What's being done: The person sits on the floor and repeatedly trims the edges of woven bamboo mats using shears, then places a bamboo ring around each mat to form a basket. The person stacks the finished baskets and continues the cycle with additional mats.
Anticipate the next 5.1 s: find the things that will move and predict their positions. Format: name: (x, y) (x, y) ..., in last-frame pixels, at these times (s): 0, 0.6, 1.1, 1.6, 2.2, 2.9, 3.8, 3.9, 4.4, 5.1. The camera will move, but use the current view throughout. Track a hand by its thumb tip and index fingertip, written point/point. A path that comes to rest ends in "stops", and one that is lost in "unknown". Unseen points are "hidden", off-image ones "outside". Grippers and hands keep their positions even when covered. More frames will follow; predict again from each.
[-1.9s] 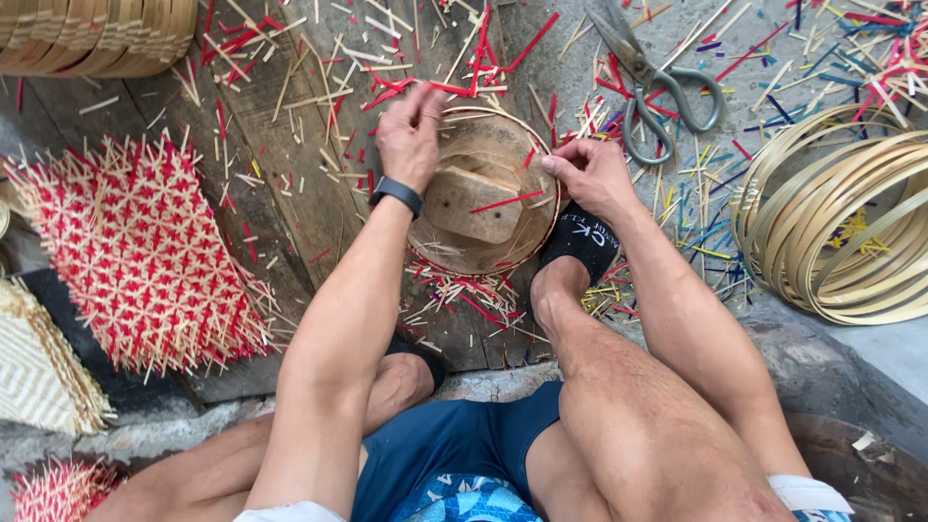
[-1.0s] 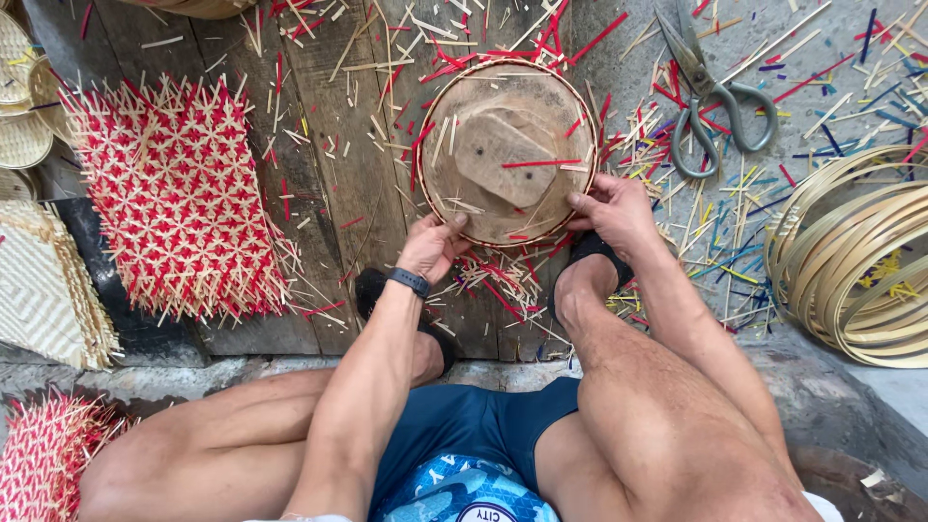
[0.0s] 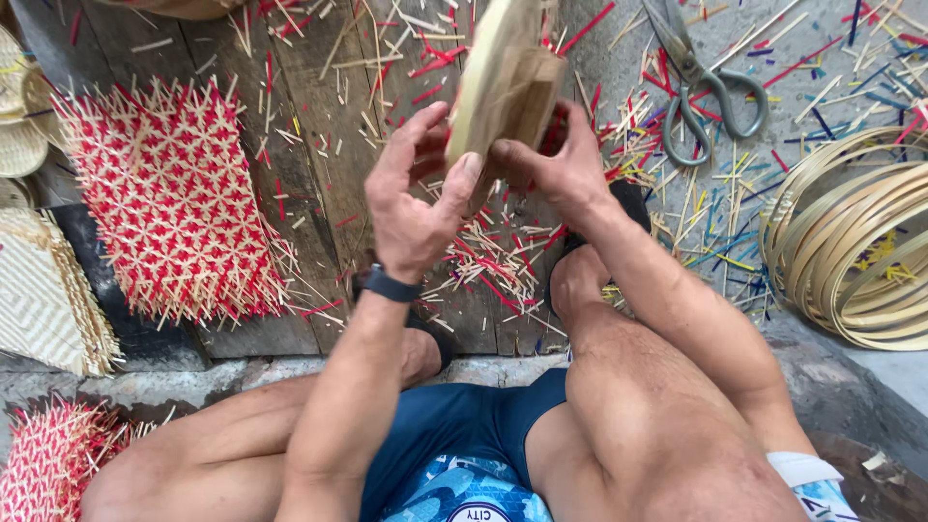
round wooden mold with handle: (525, 94) (593, 137) (507, 140) (507, 140) (507, 140) (507, 140) (507, 140) (507, 140) hidden hidden
round red woven bamboo basket: (486, 75) (466, 71) (398, 84) (485, 121) outside outside hidden hidden hidden hidden
red and cream woven bamboo mat: (174, 200) (174, 200) (174, 200) (174, 200) (174, 200) (174, 200) (152, 184) (127, 183) (506, 125) (501, 113)
left hand: (458, 171)/(434, 118) (394, 103)/(389, 65) (265, 67)/(296, 64) (437, 75)/(417, 46) (396, 109)/(417, 82) outside (191, 184)/(193, 195) (176, 175)/(168, 185) (506, 254)/(517, 218) (477, 220)/(500, 137)
right hand: (504, 147)/(537, 100) (632, 164)/(583, 148) (577, 158)/(545, 173) (600, 187)/(618, 167) (609, 185)/(616, 178) (620, 182)/(626, 177) (634, 173)/(638, 168) (631, 174)/(634, 168) (663, 131)/(633, 126) (592, 151)/(609, 138)

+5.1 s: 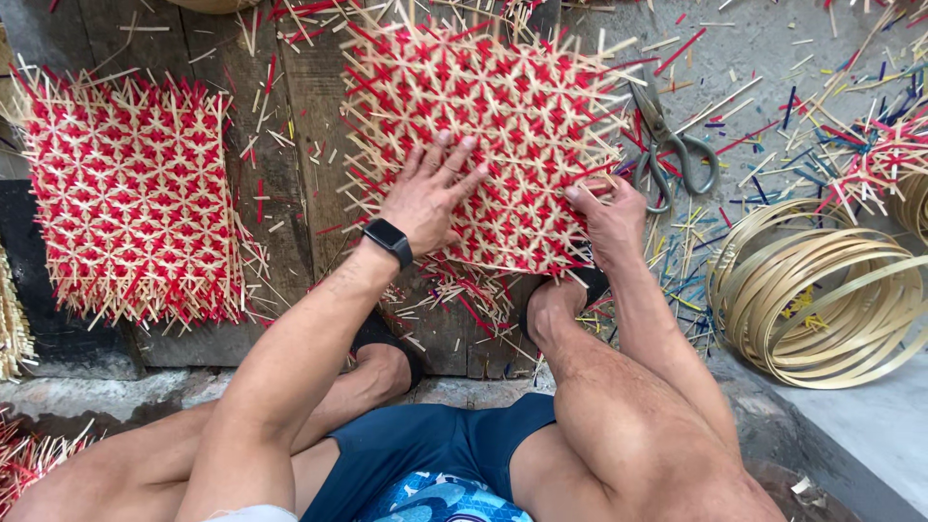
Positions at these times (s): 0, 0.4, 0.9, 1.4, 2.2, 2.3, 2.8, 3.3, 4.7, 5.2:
red and cream woven bamboo mat: (490, 145) (466, 147) (464, 148) (427, 104) (458, 146) stops
thin bamboo ring: hidden hidden hidden (817, 293) (574, 158) (556, 156) (507, 145) (496, 147) (491, 177) (473, 130)
left hand: (454, 243)/(485, 167) (442, 234)/(467, 154) (436, 237)/(462, 150) (405, 226)/(425, 140) (416, 43)/(459, 53) (384, 68)/(425, 70) (292, 91)/(325, 138) (309, 109)/(331, 168) (341, 87)/(352, 133) (378, 119)/(367, 94)
right hand: (567, 190)/(582, 181) (556, 169)/(570, 163) (550, 165)/(566, 162) (760, 257)/(804, 269) (762, 271)/(760, 221) (805, 194)/(765, 160) (808, 101)/(704, 160) (790, 91)/(694, 147) (659, 97)/(629, 144) (570, 135)/(583, 99)

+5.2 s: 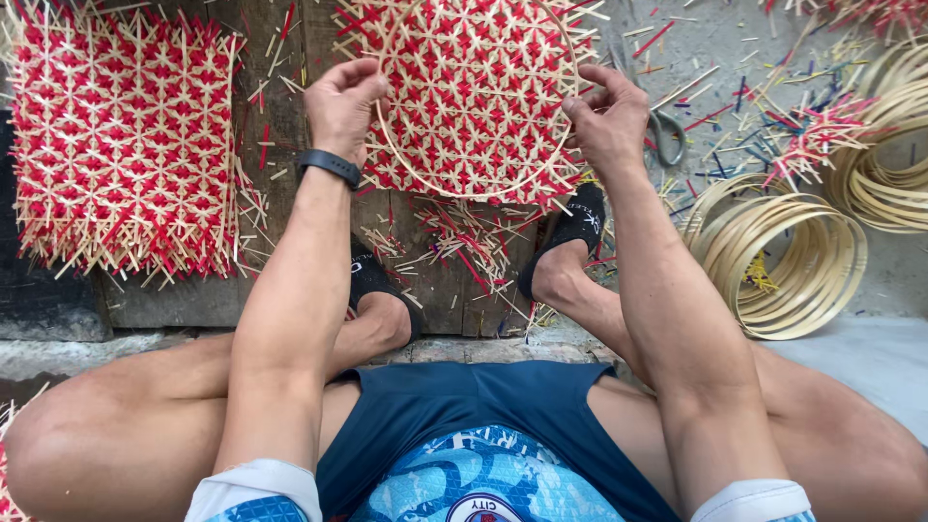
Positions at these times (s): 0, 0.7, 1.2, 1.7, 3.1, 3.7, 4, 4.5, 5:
red and cream woven bamboo mat: (467, 90) (467, 90) (467, 90) (467, 90) (468, 90) (470, 99) (464, 101) (525, 55) (477, 143)
thin bamboo ring: (476, 93) (469, 107) (458, 106) (466, 107) (471, 120) (469, 121) (463, 121) (519, 80) (471, 133)
left hand: (387, 75)/(377, 52) (390, 97)/(384, 78) (383, 93)/(377, 76) (392, 93)/(384, 80) outside/(467, 16) (430, 8)/(422, 66) (445, 18)/(426, 61) (478, 109)/(468, 75) (393, 148)/(402, 98)
right hand: (563, 102)/(575, 70) (553, 113)/(557, 106) (542, 106)/(545, 99) (544, 104)/(550, 95) (484, 30)/(505, 27) (491, 2)/(502, 62) outside/(509, 36) (789, 147)/(796, 159) (618, 207)/(623, 204)

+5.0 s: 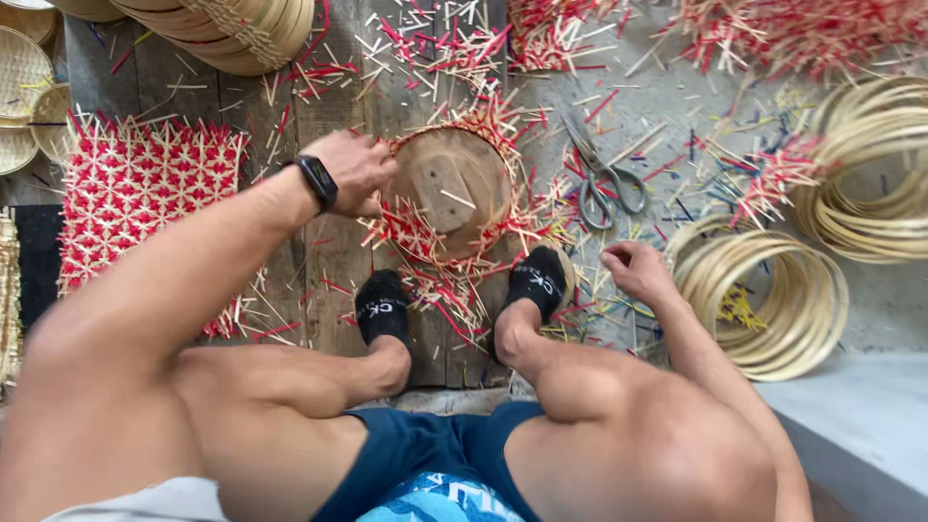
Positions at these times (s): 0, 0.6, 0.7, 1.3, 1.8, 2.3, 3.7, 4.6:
round wooden mold with handle: (450, 191) (451, 196) (444, 182) (451, 191) (449, 196) (454, 202) (464, 214) (461, 229)
thin bamboo ring: (450, 194) (448, 199) (444, 185) (450, 194) (449, 199) (454, 206) (458, 213) (450, 219)
large metal shears: (597, 171) (595, 198) (590, 222) (546, 214) (549, 185) (547, 173) (522, 167) (520, 170)
left hand: (380, 212)/(386, 170) (461, 254)/(468, 181) (470, 241)/(463, 168) (483, 240)/(469, 176) (478, 249)/(472, 186) (465, 261)/(478, 200) (455, 270)/(487, 193) (437, 260)/(474, 198)
right hand: (600, 253)/(605, 250) (597, 244)/(610, 231) (585, 262)/(606, 256) (555, 247)/(575, 247) (573, 218)/(585, 207) (566, 211)/(585, 196) (558, 204)/(574, 188) (551, 199)/(565, 190)

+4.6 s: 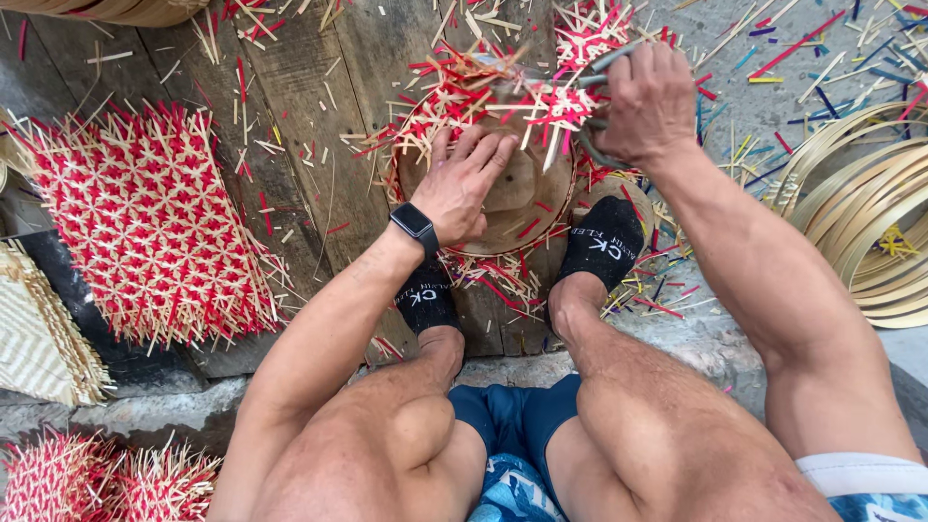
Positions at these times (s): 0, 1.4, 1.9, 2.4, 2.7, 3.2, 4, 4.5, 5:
round wooden mold with handle: (500, 177) (485, 158) (481, 158) (482, 158) (489, 158) (486, 160) (495, 167) stops
large metal shears: (574, 96) (570, 91) (599, 79) (586, 94) (573, 88) (568, 88) (596, 120) (591, 105) (593, 112)
left hand: (476, 216)/(512, 136) (525, 199)/(465, 116) (513, 214)/(495, 117) (497, 211)/(498, 116) (503, 212)/(484, 116) (490, 221)/(506, 126) (508, 224)/(501, 129) (488, 227)/(525, 145) (489, 228)/(527, 143)
right hand: (615, 106)/(636, 91) (595, 101)/(626, 77) (629, 106)/(665, 77) (638, 113)/(650, 91) (607, 110)/(646, 78) (607, 103)/(634, 74) (628, 153)/(661, 122) (633, 123)/(664, 103) (633, 132)/(661, 116)

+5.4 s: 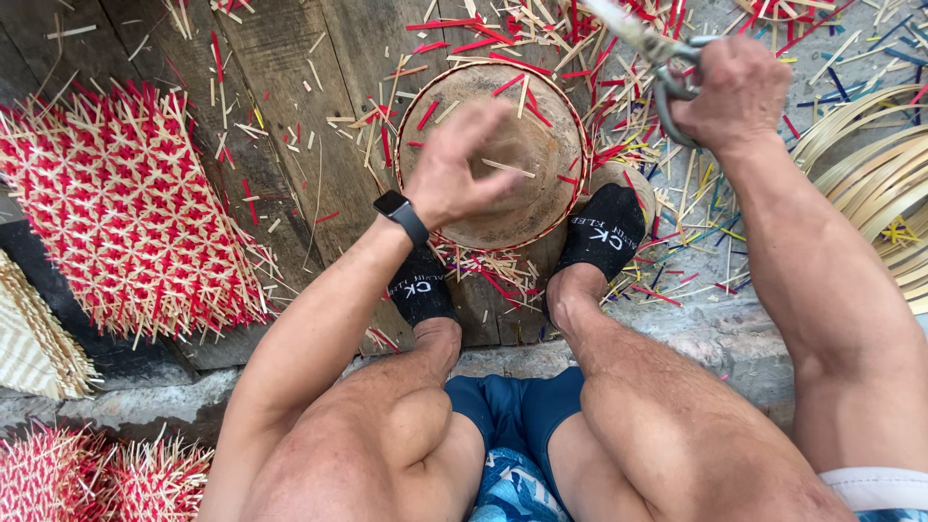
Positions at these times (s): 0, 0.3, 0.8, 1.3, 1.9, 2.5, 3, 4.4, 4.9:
round wooden mold with handle: (490, 155) (492, 158) (487, 163) (489, 157) (501, 126) (493, 118) (536, 133) (721, 92) (723, 91)
red and cream woven bamboo mat: (490, 155) (492, 158) (487, 163) (489, 157) (501, 126) (493, 118) (511, 77) outside hidden
thin bamboo ring: (490, 155) (492, 158) (487, 163) (489, 157) (501, 126) (493, 118) (520, 76) outside hidden
large metal shears: (655, 48) (709, 34) (699, 48) stops
left hand: (509, 166)/(502, 97) (472, 57)/(469, 40) (483, 62)/(471, 63) (401, 126)/(394, 132) (418, 168)/(425, 173) (446, 185)/(442, 161) (476, 171)/(458, 97) (230, 24)/outside unknown
right hand: (682, 80)/(706, 76) (649, 104)/(689, 67) (568, 139)/(578, 138) (576, 163)/(583, 160) (597, 162)/(588, 157) (571, 154)/(598, 121) (557, 132)/(548, 96) (701, 95)/(774, 26) (696, 91)/(772, 26)

